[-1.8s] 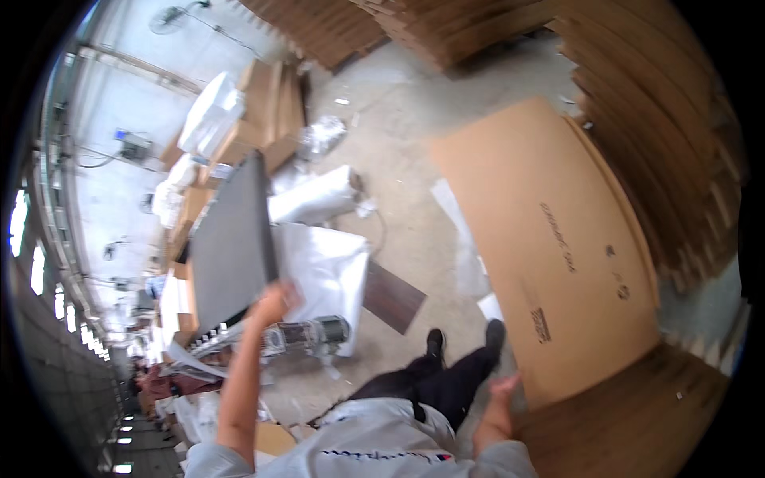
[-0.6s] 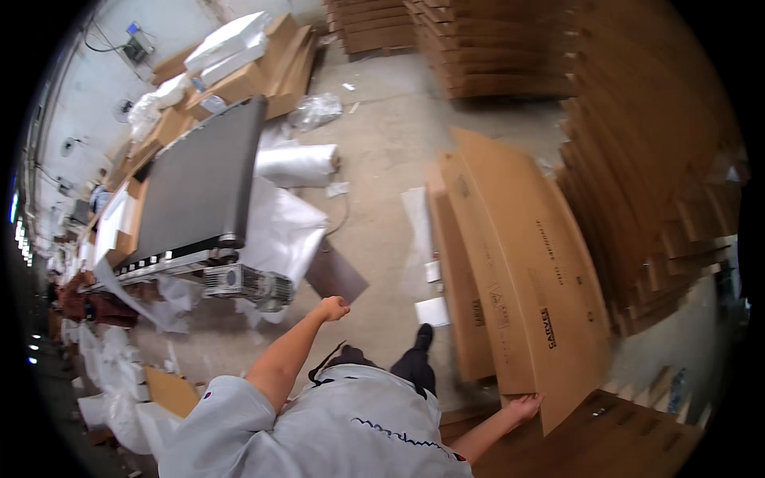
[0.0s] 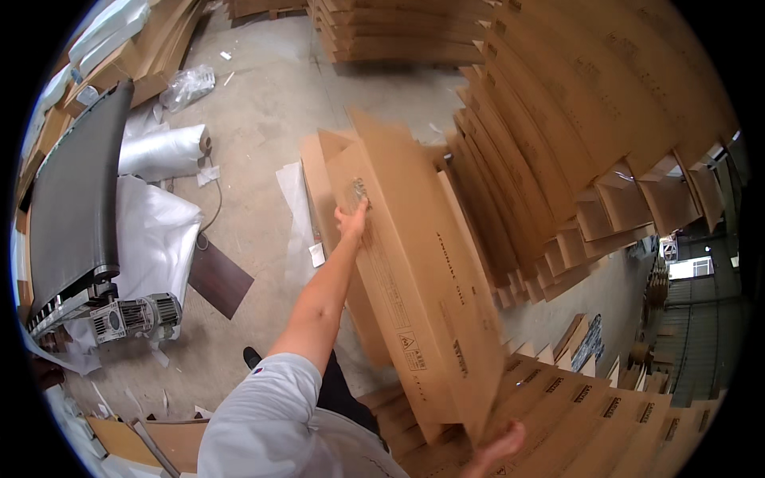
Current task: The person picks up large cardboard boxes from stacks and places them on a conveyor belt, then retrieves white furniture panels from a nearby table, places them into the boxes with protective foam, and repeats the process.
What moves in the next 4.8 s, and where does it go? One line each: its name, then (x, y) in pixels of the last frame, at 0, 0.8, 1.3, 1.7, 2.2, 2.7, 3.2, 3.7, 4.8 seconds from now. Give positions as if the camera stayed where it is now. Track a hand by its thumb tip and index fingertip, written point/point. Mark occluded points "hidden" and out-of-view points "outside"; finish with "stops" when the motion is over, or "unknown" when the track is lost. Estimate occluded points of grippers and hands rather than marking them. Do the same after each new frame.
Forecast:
large brown cardboard box: (418, 275) (477, 241) (477, 227) (212, 106) (44, 256) (68, 295) (39, 291) (54, 236) hidden
left hand: (363, 200)/(342, 213) (407, 189)/(369, 165) (415, 128)/(396, 116) unknown
right hand: (517, 428)/(514, 424) (470, 412)/(461, 407) (464, 419)/(459, 422) (478, 314)/(470, 301) (152, 67)/(155, 64) (119, 227)/(126, 218) (117, 198)/(108, 199) (122, 209)/(128, 213) unknown

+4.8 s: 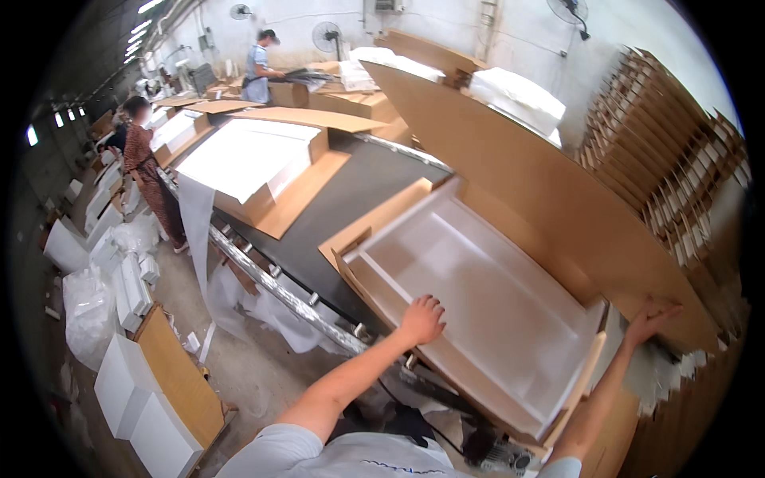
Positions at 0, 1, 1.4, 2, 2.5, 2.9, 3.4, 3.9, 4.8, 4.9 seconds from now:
large brown cardboard box: (490, 293) (455, 266) (452, 271) (445, 270) (449, 277) (449, 286) (342, 290) stops
white furniture panel: (161, 440) (161, 440) (161, 440) (161, 440) (161, 440) (161, 440) (161, 440) (161, 440) (161, 440) outside
long white styrofoam strip: (514, 257) (514, 257) (497, 244) (502, 232) (490, 229) stops
left hand: (445, 323)/(442, 310) (429, 372)/(406, 369) (427, 374)/(408, 370) (423, 355)/(416, 348) (370, 311)/(362, 292) (322, 299)/(317, 289) (324, 356)/(314, 356) outside outside outside
right hand: (652, 294)/(680, 305) (553, 236)/(557, 235) (498, 279)/(506, 263) (520, 243)/(525, 236) (507, 287)/(516, 278) (572, 390)/(588, 391) (547, 315)/(555, 313) (276, 344)/(269, 332) outside outside

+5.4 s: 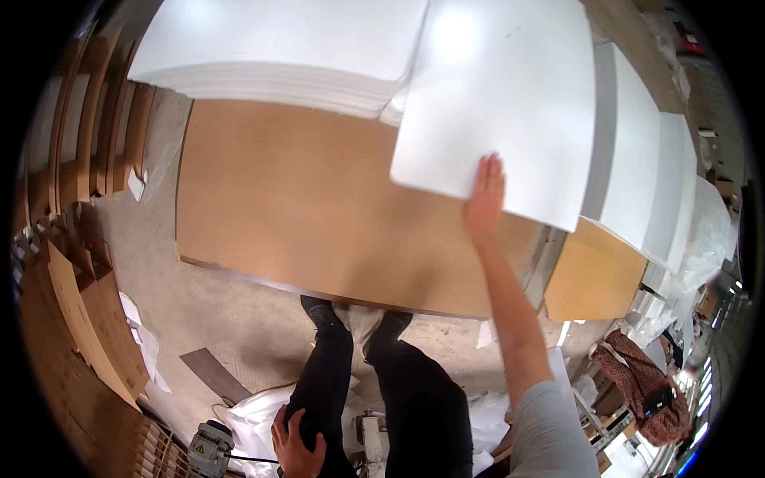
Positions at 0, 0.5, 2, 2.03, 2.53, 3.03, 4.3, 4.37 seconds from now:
white furniture panel: (496, 102) (514, 165) outside outside outside outside stops
left hand: (319, 436)/(302, 412) (362, 349)/(357, 337) outside outside outside outside outside outside
right hand: (483, 196)/(488, 160) (465, 318)/(472, 294) outside outside outside outside outside outside

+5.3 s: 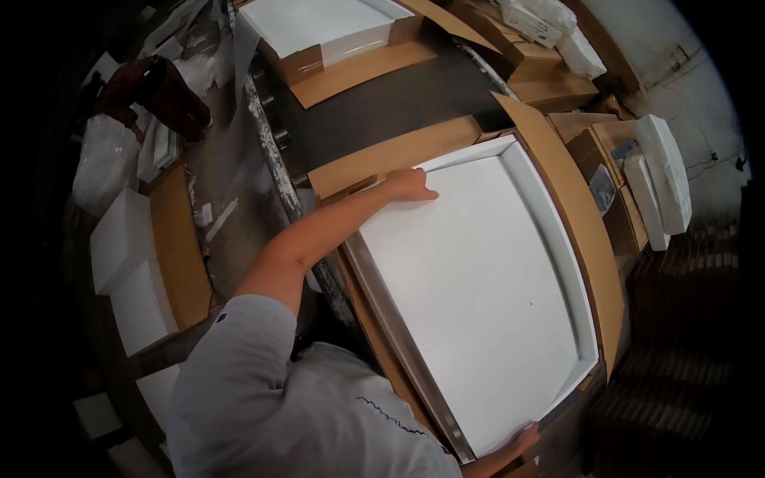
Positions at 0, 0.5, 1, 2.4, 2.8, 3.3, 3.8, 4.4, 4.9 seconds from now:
white furniture panel: (466, 293) (464, 279) (455, 269) hidden hidden hidden hidden hidden (403, 254)
thin translucent foam sheet: hidden hidden hidden (303, 241) (281, 247) (264, 245) (262, 244) (239, 237) (237, 262)
left hand: (432, 200)/(414, 180) (438, 259)/(442, 225) (430, 308)/(431, 291) (252, 283)/(251, 281) (268, 260)/(273, 266) (267, 250)/(254, 246) (261, 266)/(260, 275) (244, 274)/(246, 280) (213, 274)/(219, 275)
right hand: (535, 422)/(529, 422) (491, 355)/(509, 346) (477, 336)/(496, 324) (294, 285)/(302, 287) (297, 278)/(295, 286) (256, 302)/(258, 307) (274, 261)/(285, 260) (267, 255)/(267, 260) (285, 319)/(297, 322)

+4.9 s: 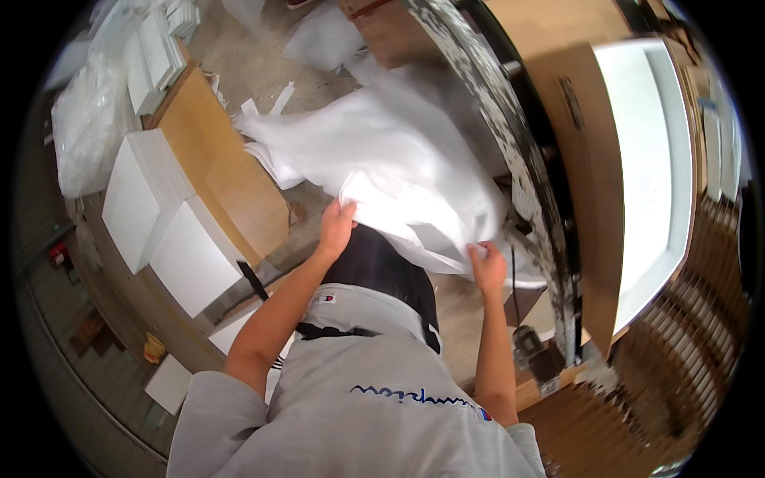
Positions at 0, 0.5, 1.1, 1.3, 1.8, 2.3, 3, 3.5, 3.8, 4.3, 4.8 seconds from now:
thin translucent foam sheet: (400, 179) (461, 231) (502, 284) (523, 330) (468, 332) (471, 335) (494, 366) (511, 297) (484, 254) outside (455, 169)
folded white foam sheet: hidden hidden hidden (377, 174) (323, 74) (393, 111) (486, 172) stops
left hand: (352, 202)/(355, 200) (371, 116)/(367, 122) (376, 158)/(380, 156) (315, 103)/(325, 98) outside (393, 142)/(401, 148) (524, 297)/(512, 305) (493, 201)/(492, 208) (352, 237)/(362, 230) (209, 165)/(221, 157) (291, 78)/(299, 66)
right hand: (476, 243)/(485, 242) (521, 305)/(516, 293) (566, 356)/(567, 347) (564, 427)/(568, 411) (496, 428)/(496, 423) (404, 407)/(402, 403) (452, 456)/(456, 442) (441, 396)/(450, 376) (549, 323)/(546, 294) unknown

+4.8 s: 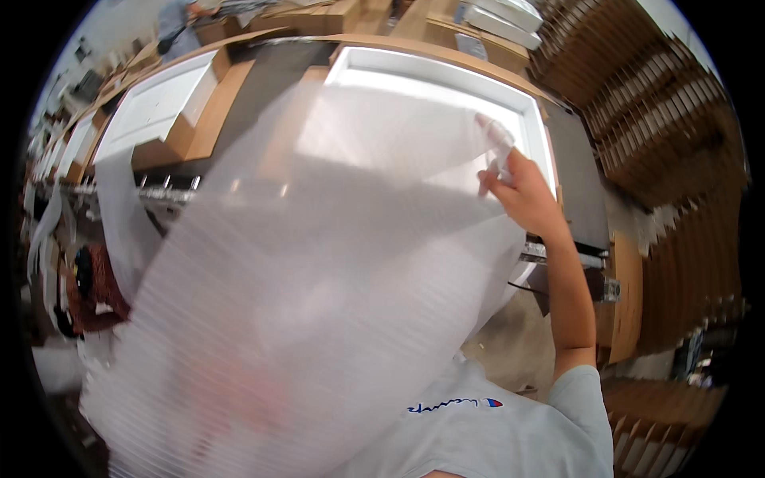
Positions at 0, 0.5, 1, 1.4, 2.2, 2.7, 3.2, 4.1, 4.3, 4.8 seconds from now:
thin translucent foam sheet: (311, 287) (427, 258) (465, 82) (423, 152) (420, 152) (409, 157) (420, 151) (436, 158) (434, 164) (423, 154)
left hand: (250, 308)/(248, 300) (308, 239)/(300, 219) (359, 47)/(359, 51) (346, 110)/(338, 117) (350, 129)/(337, 137) (331, 97)/(321, 100) (388, 125)/(369, 111) (395, 149)/(376, 127) (387, 131)/(371, 114) (319, 204)/(317, 203)
right hand: (485, 178)/(484, 123) (569, 195)/(571, 177) (553, 107)/(545, 103) (486, 130)/(491, 123) (476, 130)/(474, 118) (493, 128)/(486, 118) (483, 157)/(474, 150) (529, 221)/(521, 213) (529, 224)/(526, 218) (520, 206)/(524, 201)

